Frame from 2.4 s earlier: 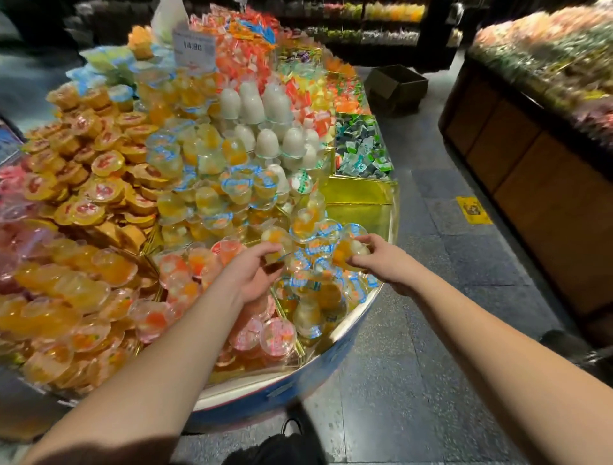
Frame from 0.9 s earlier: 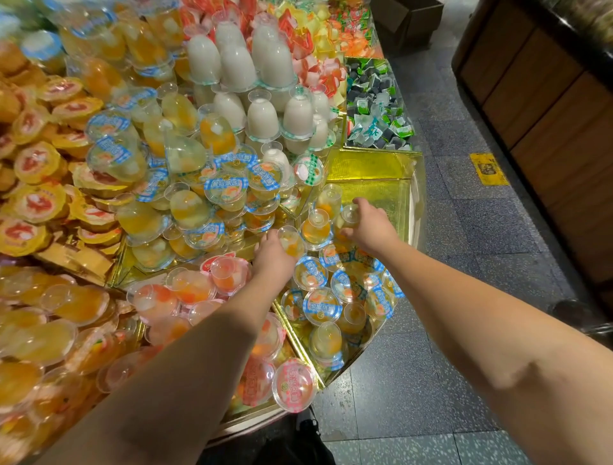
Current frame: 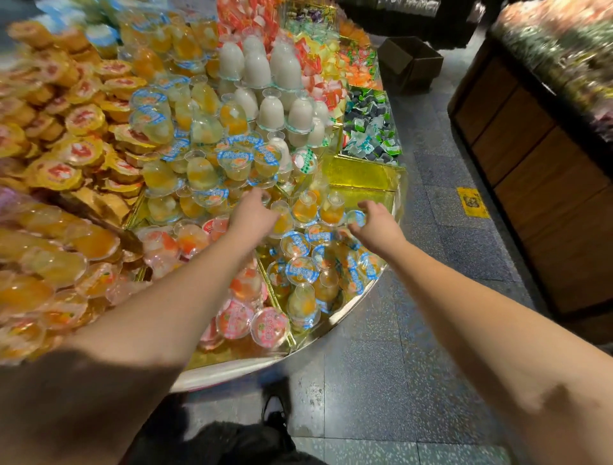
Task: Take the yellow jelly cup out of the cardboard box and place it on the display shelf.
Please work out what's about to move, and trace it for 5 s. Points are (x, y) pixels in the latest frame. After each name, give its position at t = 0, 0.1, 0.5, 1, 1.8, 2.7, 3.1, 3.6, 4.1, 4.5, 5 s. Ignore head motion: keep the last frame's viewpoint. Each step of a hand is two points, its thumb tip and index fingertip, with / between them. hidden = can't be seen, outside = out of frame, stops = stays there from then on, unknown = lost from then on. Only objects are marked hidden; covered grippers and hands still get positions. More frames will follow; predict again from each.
yellow jelly cup: hidden hidden hidden hidden outside outside outside outside (68, 460) (275, 323) (319, 232)
yellow jelly cup: hidden hidden hidden hidden outside outside outside outside (173, 402) (352, 321) (386, 231)
left hand: (274, 212)/(264, 193) (265, 217)/(258, 200) (176, 327)/(172, 311) outside outside outside outside outside outside (278, 335)/(260, 308) (330, 230)/(315, 216)
right hand: (348, 225)/(360, 204) (345, 238)/(354, 218) (260, 334)/(263, 309) outside outside outside outside outside (174, 436)/(191, 392) (356, 349)/(364, 305) (389, 242)/(395, 215)

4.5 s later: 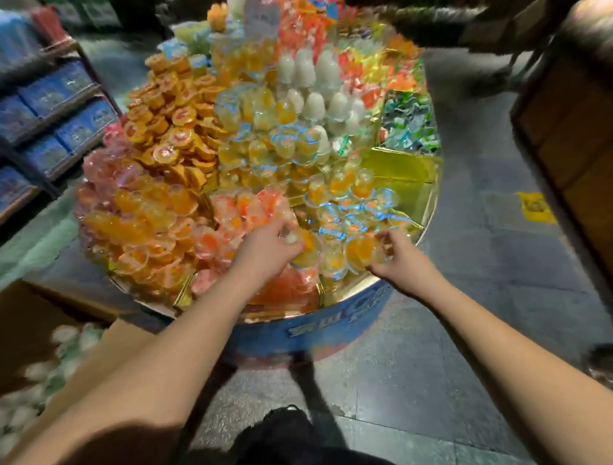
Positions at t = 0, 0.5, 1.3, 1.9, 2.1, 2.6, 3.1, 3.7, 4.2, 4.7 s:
yellow jelly cup: (304, 247) (347, 197) (330, 209) stops
yellow jelly cup: (364, 251) (404, 195) (356, 198) (350, 199) stops
left hand: (302, 239)/(291, 226) (354, 188)/(343, 180) (332, 196)/(325, 194) (339, 198)/(325, 189) (340, 200)/(324, 187) (290, 216)/(285, 206) (94, 338)/(95, 338) outside outside outside
right hand: (365, 268)/(374, 238) (405, 200)/(412, 180) (356, 201)/(362, 182) (350, 201)/(357, 182) (356, 204)/(362, 184) (353, 223)/(353, 221) (174, 323)/(178, 318) outside outside outside

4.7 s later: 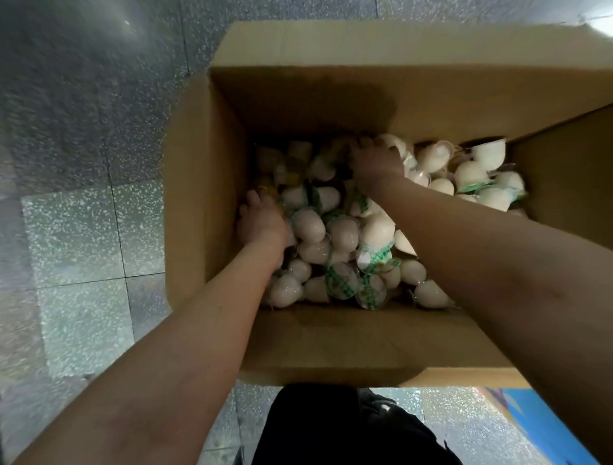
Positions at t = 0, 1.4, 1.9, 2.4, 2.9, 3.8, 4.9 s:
yellow jelly cup: (262, 191) outside hidden outside outside outside hidden
yellow jelly cup: (340, 153) outside hidden outside outside outside hidden
left hand: (280, 216)/(260, 189) outside outside outside outside outside outside
right hand: (356, 168)/(350, 137) outside outside outside outside outside outside

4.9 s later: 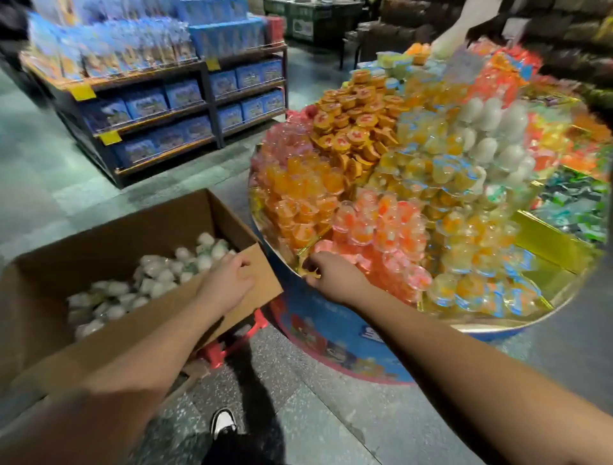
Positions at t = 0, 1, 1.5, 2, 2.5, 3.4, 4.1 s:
yellow jelly cup: hidden (50, 300) (63, 295) (76, 291) (88, 287) (168, 201) (563, 387)
yellow jelly cup: hidden (90, 294) (90, 294) (102, 286) (127, 273) (208, 231) outside
left hand: (250, 281)/(249, 265) (62, 310)/(61, 313) (87, 311)/(74, 311) (89, 315)/(73, 312) (98, 283)/(81, 282) (176, 214)/(168, 177) (578, 413)/(567, 341)
right hand: (306, 276)/(308, 266) (115, 289)/(125, 286) (102, 295)/(103, 287) (114, 287)/(117, 281) (134, 266)/(145, 259) (218, 216)/(239, 202) outside

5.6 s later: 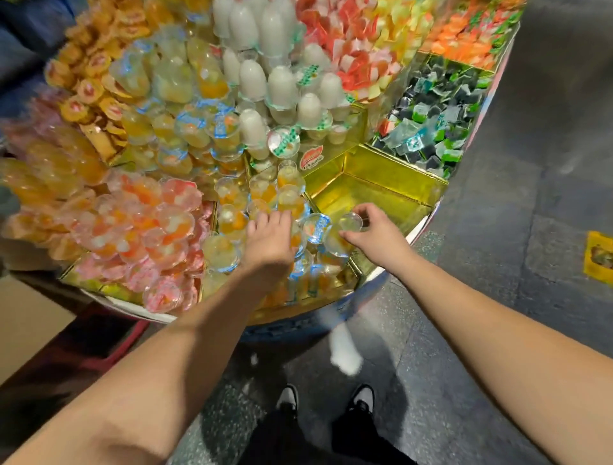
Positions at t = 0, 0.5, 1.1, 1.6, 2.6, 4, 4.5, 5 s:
yellow jelly cup: (342, 235) (342, 234) (316, 220) (318, 222) (317, 222) (321, 224) (322, 218) (341, 218)
left hand: (299, 242)/(287, 210) (299, 245)/(284, 212) (292, 253)/(280, 223) (297, 256)/(282, 220) (294, 239)/(283, 209) (290, 238)/(287, 210) (294, 236)/(285, 215) (303, 233)/(294, 212)
right hand: (339, 232)/(351, 212) (339, 233)/(349, 215) (309, 224)/(320, 200) (314, 230)/(328, 192) (313, 241)/(317, 211) (315, 241)/(327, 207) (316, 227)/(326, 203) (329, 231)/(350, 207)

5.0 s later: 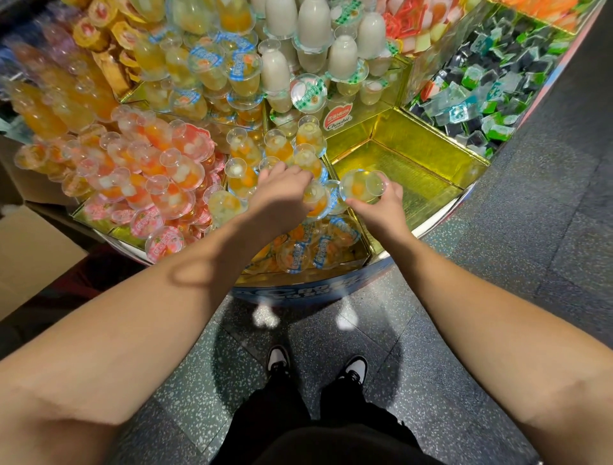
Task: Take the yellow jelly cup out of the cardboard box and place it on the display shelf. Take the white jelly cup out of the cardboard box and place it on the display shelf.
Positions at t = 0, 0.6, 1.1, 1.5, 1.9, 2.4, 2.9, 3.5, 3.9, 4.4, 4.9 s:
yellow jelly cup: (315, 197) (292, 252) (292, 239) (293, 236) (290, 234) (290, 234) (290, 234) hidden hidden hidden hidden
yellow jelly cup: (361, 187) (334, 234) (327, 229) (325, 228) (326, 228) (326, 228) (326, 228) hidden hidden hidden hidden
left hand: (315, 199)/(309, 174) (295, 260)/(284, 238) (298, 247)/(280, 228) (288, 239)/(294, 247) (292, 237)/(289, 247) (293, 251)/(290, 250) (68, 300)/(69, 293) outside outside outside outside
right hand: (345, 200)/(372, 176) (319, 244)/(338, 224) (317, 245)/(334, 222) (326, 249)/(337, 227) (324, 249)/(339, 224) (331, 251)/(341, 237) (135, 292)/(151, 283) outside outside outside outside

